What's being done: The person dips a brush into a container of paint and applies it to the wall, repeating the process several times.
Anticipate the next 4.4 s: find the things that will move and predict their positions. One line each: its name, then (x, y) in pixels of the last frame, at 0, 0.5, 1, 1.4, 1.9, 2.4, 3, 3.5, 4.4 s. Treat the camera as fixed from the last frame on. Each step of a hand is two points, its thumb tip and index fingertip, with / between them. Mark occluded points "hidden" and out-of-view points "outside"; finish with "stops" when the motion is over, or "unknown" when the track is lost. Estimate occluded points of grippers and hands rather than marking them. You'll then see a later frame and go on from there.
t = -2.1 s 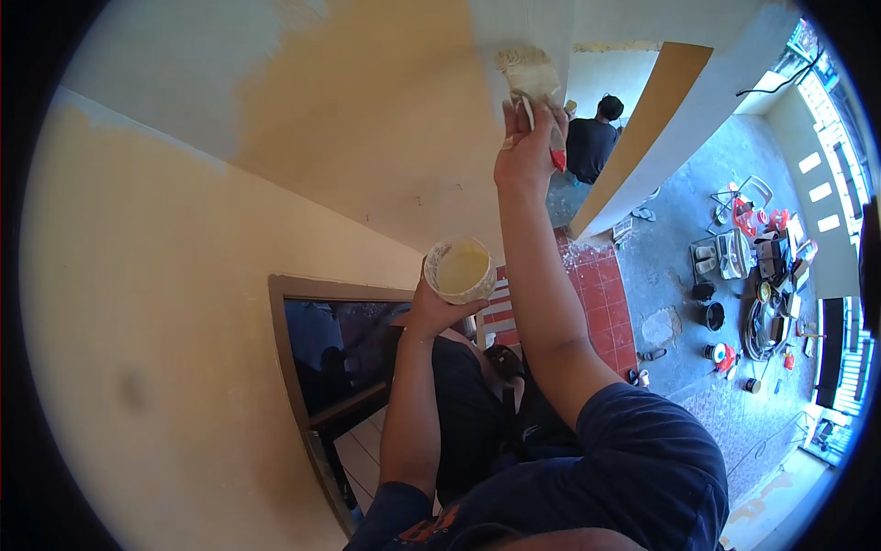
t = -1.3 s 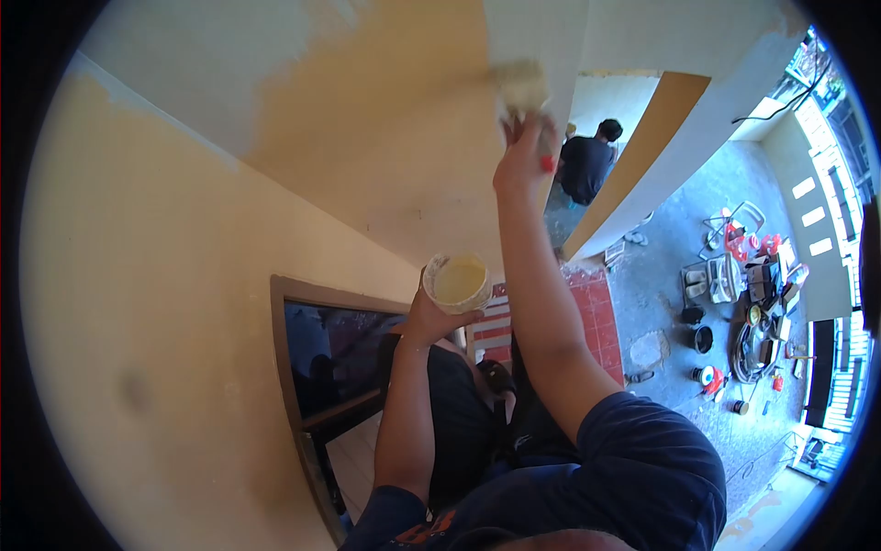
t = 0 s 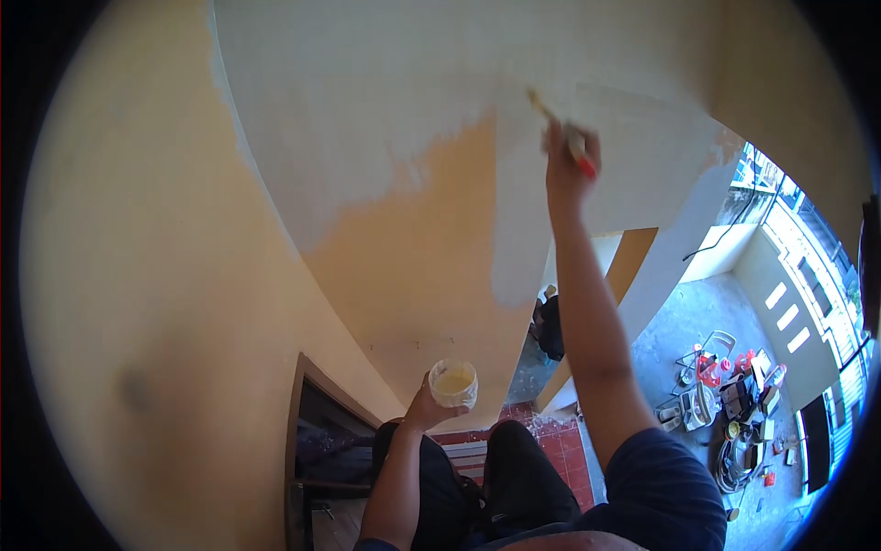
paintbrush with red-tipped handle: (559, 128) (532, 242) (550, 195) (514, 321) (515, 307) (543, 290) (538, 303) (533, 335) (536, 313)
right hand: (553, 126)/(563, 132) (529, 235)/(534, 235) (543, 195)/(549, 194) (509, 317)/(515, 315) (512, 309)/(515, 308) (538, 291)/(541, 293) (538, 304)/(540, 303) (534, 334)/(539, 332) (537, 320)/(540, 318)

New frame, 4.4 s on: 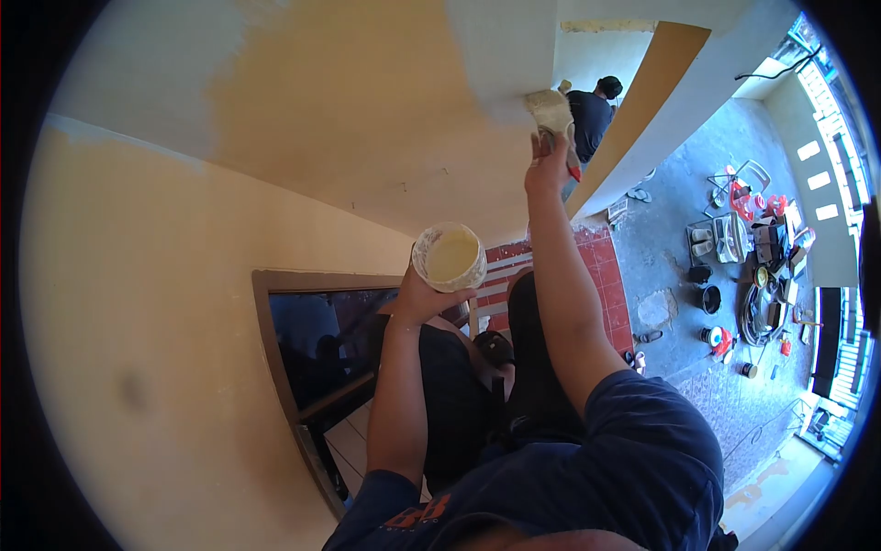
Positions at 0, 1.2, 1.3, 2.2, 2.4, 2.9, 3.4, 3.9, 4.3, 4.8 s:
paintbrush with red-tipped handle: (556, 125) (520, 120) (525, 143) (522, 113) outside (565, 52) outside hidden outside hidden
right hand: (558, 136)/(561, 131) (529, 121)/(528, 119) (526, 139)/(527, 136) (525, 108)/(528, 103) outside (563, 65)/(576, 47) outside unknown

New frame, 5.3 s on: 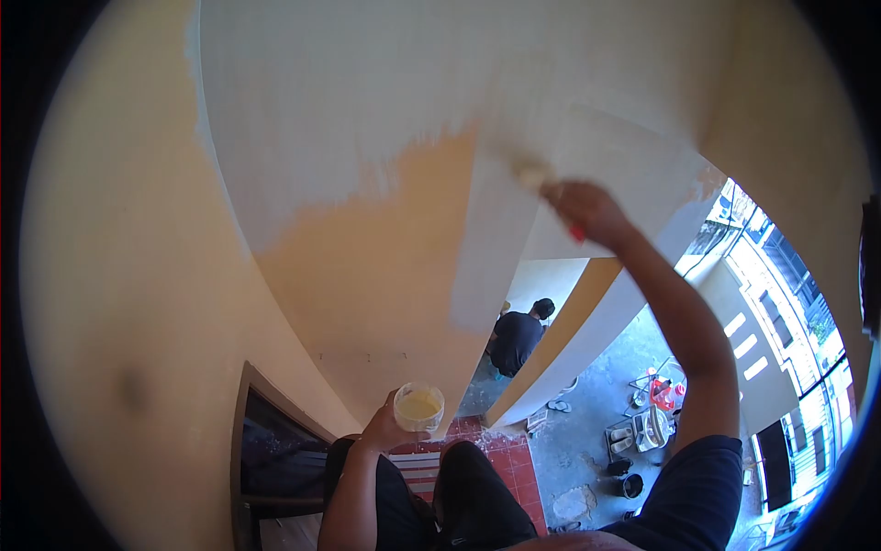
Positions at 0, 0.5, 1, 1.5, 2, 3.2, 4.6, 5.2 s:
paintbrush with red-tipped handle: (546, 191) (510, 246) (517, 225) (468, 334) (510, 247) (490, 333) hidden hidden
small plastic paint container: (418, 408) (418, 409) (418, 408) (417, 410) (416, 409) (417, 408) (396, 421) (401, 416)
left hand: (429, 435)/(409, 387) (427, 437)/(412, 391) (427, 437)/(410, 390) (429, 438)/(411, 391) (427, 437)/(410, 388) (427, 437)/(409, 390) (415, 452)/(382, 400) (419, 446)/(387, 397)
right hand: (560, 209)/(544, 195) (518, 271)/(502, 254) (525, 236)/(518, 224) (472, 354)/(464, 341) (508, 257)/(501, 245) (492, 353)/(486, 345) (558, 461)/(559, 460) (565, 447)/(568, 446)

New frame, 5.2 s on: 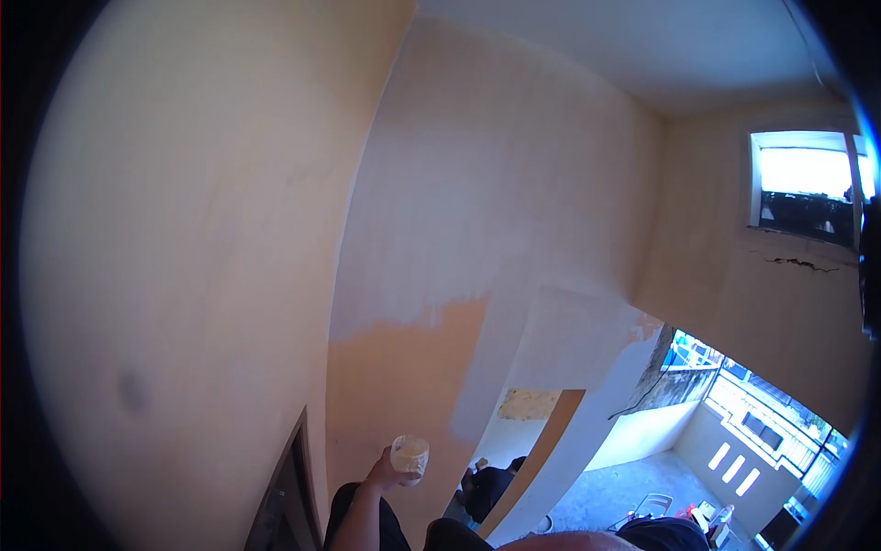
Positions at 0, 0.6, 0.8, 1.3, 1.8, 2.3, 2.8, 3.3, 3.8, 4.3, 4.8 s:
paintbrush with red-tipped handle: hidden hidden hidden hidden (488, 472) (314, 319) (353, 379) (479, 488) (474, 482) (475, 486) (468, 477)
small plastic paint container: (409, 457) (402, 456) (403, 456) (410, 460) (397, 460) (378, 458) (386, 461) (394, 464) (413, 473) (412, 480) (408, 486)
left hand: (418, 476)/(400, 447) (413, 475)/(393, 445) (414, 476)/(395, 444) (421, 479)/(403, 445) (410, 480)/(397, 452) (392, 467)/(370, 445) (381, 472)/(363, 451) (408, 485)/(391, 455) (426, 496)/(401, 459) (420, 500)/(401, 465) (415, 502)/(401, 468)
right hand: (527, 517)/(530, 520) outside outside outside (489, 472)/(488, 474) (323, 337)/(320, 329) (353, 393)/(345, 386) (485, 497)/(485, 491) (484, 482)/(485, 480) (486, 487)/(486, 485) (480, 479)/(478, 474)

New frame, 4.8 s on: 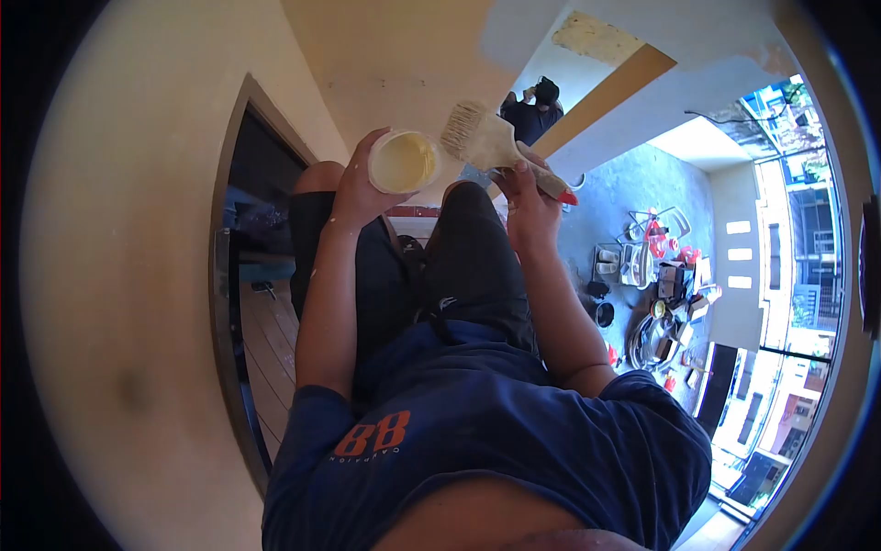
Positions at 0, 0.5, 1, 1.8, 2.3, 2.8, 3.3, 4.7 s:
paintbrush with red-tipped handle: (505, 152) (494, 148) (495, 151) (492, 150) (476, 167) (442, 177) (435, 173) (448, 165)
right hand: (525, 163)/(522, 148) (518, 165)/(513, 145) (517, 167)/(519, 148) (506, 177)/(513, 154) (491, 188)/(491, 168) (455, 190)/(443, 170) (446, 182)/(441, 162) (448, 176)/(451, 157)

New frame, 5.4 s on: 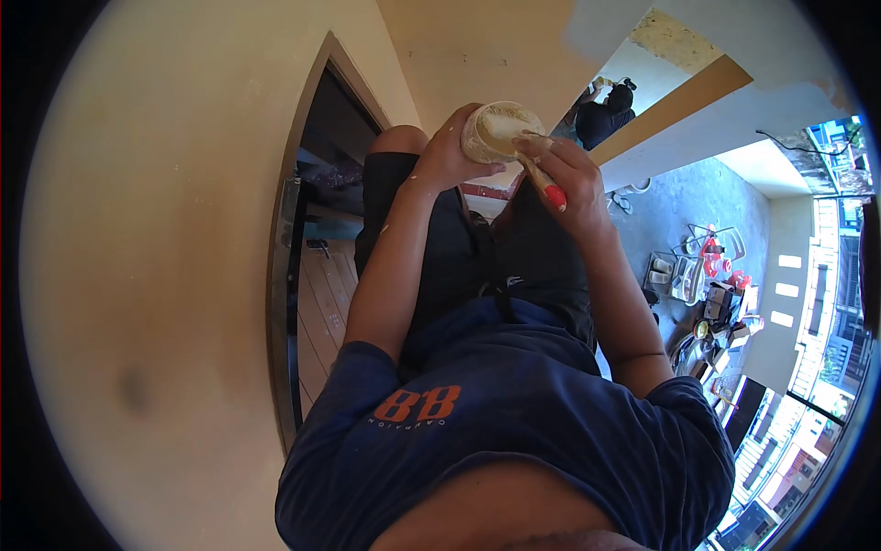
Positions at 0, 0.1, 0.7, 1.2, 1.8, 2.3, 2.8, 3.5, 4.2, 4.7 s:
paintbrush with red-tipped handle: (522, 150) (521, 151) (528, 152) (524, 153) (527, 150) (528, 157) (531, 156) (526, 165) stops
right hand: (531, 171)/(523, 143) (529, 174)/(520, 143) (527, 177)/(524, 145) (525, 179)/(522, 148) (527, 182)/(527, 150) (529, 183)/(524, 153) (531, 187)/(526, 157) stops

